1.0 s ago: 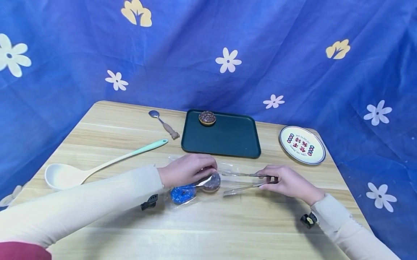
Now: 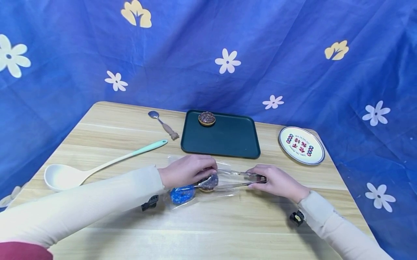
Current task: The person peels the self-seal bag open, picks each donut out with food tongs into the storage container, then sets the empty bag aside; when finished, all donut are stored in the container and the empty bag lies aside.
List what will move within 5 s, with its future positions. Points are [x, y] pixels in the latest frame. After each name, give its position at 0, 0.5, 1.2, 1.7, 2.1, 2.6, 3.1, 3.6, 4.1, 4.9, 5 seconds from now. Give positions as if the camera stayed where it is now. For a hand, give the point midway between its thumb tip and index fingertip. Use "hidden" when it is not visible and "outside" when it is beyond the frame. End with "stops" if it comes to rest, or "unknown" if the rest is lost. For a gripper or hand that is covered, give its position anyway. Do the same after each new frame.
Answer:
metal food tongs: [237, 181] [237, 179] [266, 178] [281, 149] [265, 137] [251, 131] [250, 130] [255, 133] [267, 156] [250, 182] [244, 181]
chocolate sprinkle donut: [208, 181] [209, 180] [234, 177] [254, 139] [244, 125] [232, 122] stops
right hand: [236, 182] [238, 182] [265, 181] [280, 157] [261, 144] [247, 136] [245, 138] [252, 140] [264, 163] [248, 185] [243, 184]

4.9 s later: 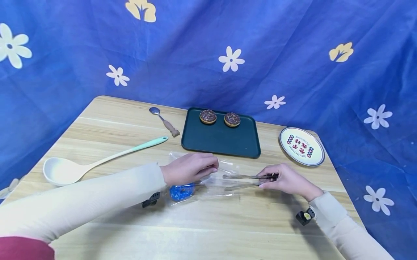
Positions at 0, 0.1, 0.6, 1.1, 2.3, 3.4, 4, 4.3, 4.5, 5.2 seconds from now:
metal food tongs: [250, 181] [245, 181] [227, 184] [217, 182] [244, 184] [262, 156] [241, 152] [238, 151] [241, 150] [267, 166]
blue frosted donut: [182, 191] [182, 191] [182, 191] [182, 191] [212, 182] [229, 139] [211, 136] stops
right hand: [248, 184] [243, 184] [224, 183] [217, 188] [244, 190] [252, 160] [231, 155] [228, 155] [231, 155] [265, 170]

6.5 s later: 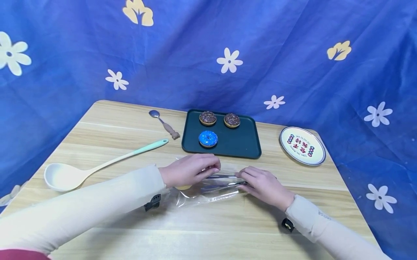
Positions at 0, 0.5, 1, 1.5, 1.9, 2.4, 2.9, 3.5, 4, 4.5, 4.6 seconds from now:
metal food tongs: [225, 181] [218, 182] [215, 181] [216, 181] [223, 181] [242, 179] [265, 179] [276, 163] [262, 158] stops
clear self-seal plastic bag: [207, 184] [207, 185] [205, 185] [202, 183] [202, 182] [201, 181] stops
light blue sprinkle donut: [183, 186] [183, 186] [188, 185] [192, 184] [195, 183] [213, 179] [229, 176] [242, 144] [232, 140] stops
left hand: [207, 173] [207, 173] [207, 173] [205, 173] [202, 173] [200, 171] [198, 168] [196, 171] [199, 174] stops
right hand: [226, 183] [217, 181] [214, 181] [217, 182] [226, 182] [244, 182] [262, 183] [267, 168] [251, 162] stops

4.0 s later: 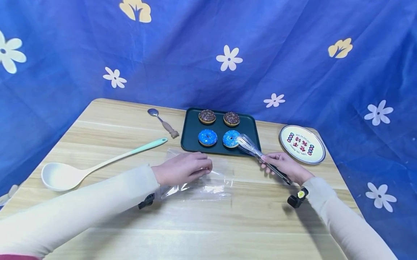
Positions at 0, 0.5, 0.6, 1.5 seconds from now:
metal food tongs: [262, 157] [261, 158] [261, 158] [284, 153]
left hand: [198, 174] [197, 175] [197, 174] [194, 186]
right hand: [250, 161] [250, 162] [251, 162] [279, 164]

